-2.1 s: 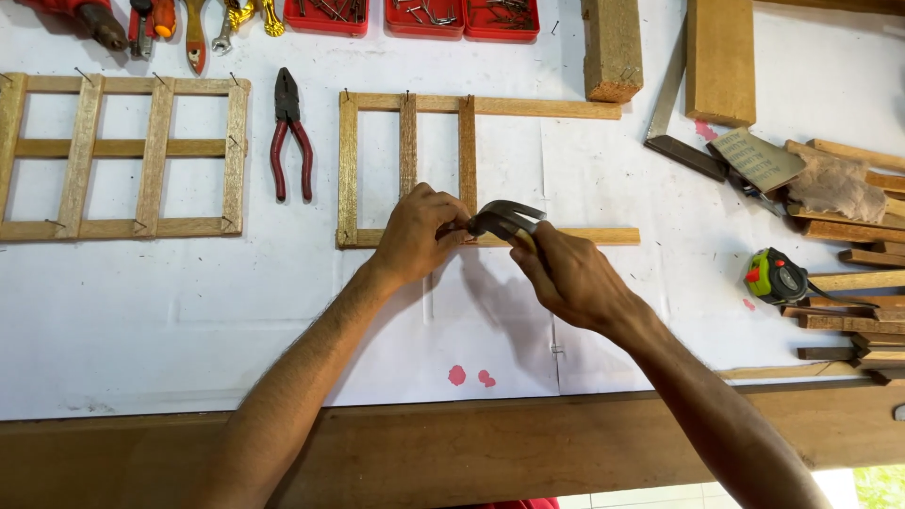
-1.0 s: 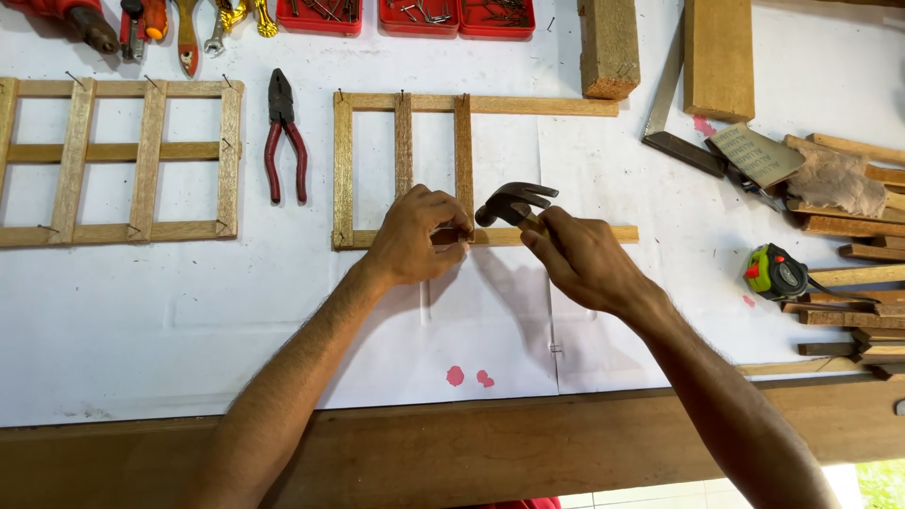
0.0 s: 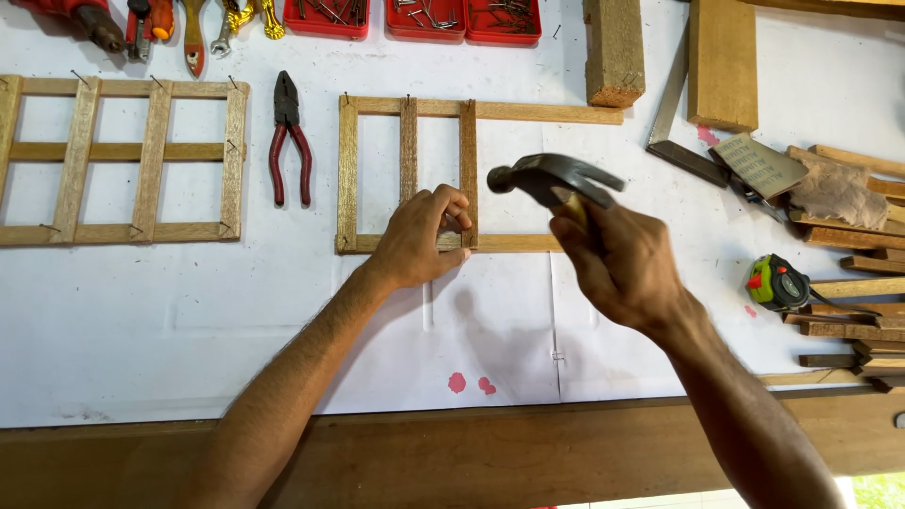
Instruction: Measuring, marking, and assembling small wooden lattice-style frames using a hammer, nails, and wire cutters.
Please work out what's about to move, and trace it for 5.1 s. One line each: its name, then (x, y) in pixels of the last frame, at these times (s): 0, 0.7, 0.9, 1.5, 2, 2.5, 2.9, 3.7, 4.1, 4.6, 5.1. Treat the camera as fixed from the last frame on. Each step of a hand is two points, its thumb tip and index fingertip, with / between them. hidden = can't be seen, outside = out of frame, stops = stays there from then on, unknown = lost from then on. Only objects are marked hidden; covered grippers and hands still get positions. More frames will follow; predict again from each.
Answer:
claw hammer with wooden handle: (573, 205) (581, 233) (661, 259) (793, 369) (764, 364) stops
red-handled pliers: (288, 134) (288, 134) (288, 134) (288, 134) (288, 134) (288, 134) (271, 112) (296, 126) (387, 105) (480, 98) (312, 38)
left hand: (468, 250)/(467, 207) (472, 254)/(476, 209) (540, 243)/(538, 207) (745, 355)/(774, 315) (723, 299)/(745, 256) (501, 253)/(497, 200) (312, 189)/(278, 153) (299, 155)/(264, 136) (383, 174)/(361, 168) (449, 168)/(437, 148) (268, 37)/(257, 3)
right hand: (560, 228)/(563, 217) (581, 247)/(587, 262) (664, 275)/(670, 277) (789, 375)/(803, 360) (815, 297)/(825, 275) (574, 246)/(575, 211) (342, 172)/(342, 135) (293, 131)/(291, 118) (380, 140)/(396, 107) (461, 145)/(460, 112) (329, 71)/(303, 20)

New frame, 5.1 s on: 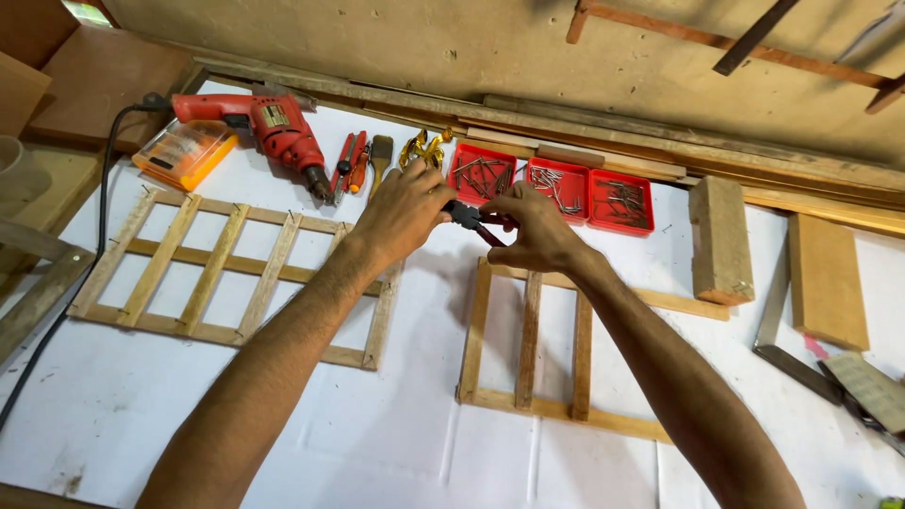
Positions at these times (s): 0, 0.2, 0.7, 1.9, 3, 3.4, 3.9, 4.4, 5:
partly built wooden frame with three crosspieces: (583, 351) (583, 351) (583, 351) (584, 349) (571, 351) (557, 386) (517, 430) (521, 437) (521, 437)
left hand: (452, 224)/(451, 200) (440, 223)/(438, 201) (457, 226)/(450, 199) (485, 353)/(472, 316) (527, 272)/(526, 265) (512, 309)/(508, 298) (478, 353)/(464, 342) (495, 365)/(480, 345) (828, 445)/(836, 417)
right hand: (493, 254)/(483, 216) (479, 239)/(472, 206) (498, 232)/(502, 218) (593, 372)/(602, 341) (622, 299)/(623, 285) (613, 337)/(612, 323) (572, 376)/(573, 358) (596, 387)/(600, 362) outside

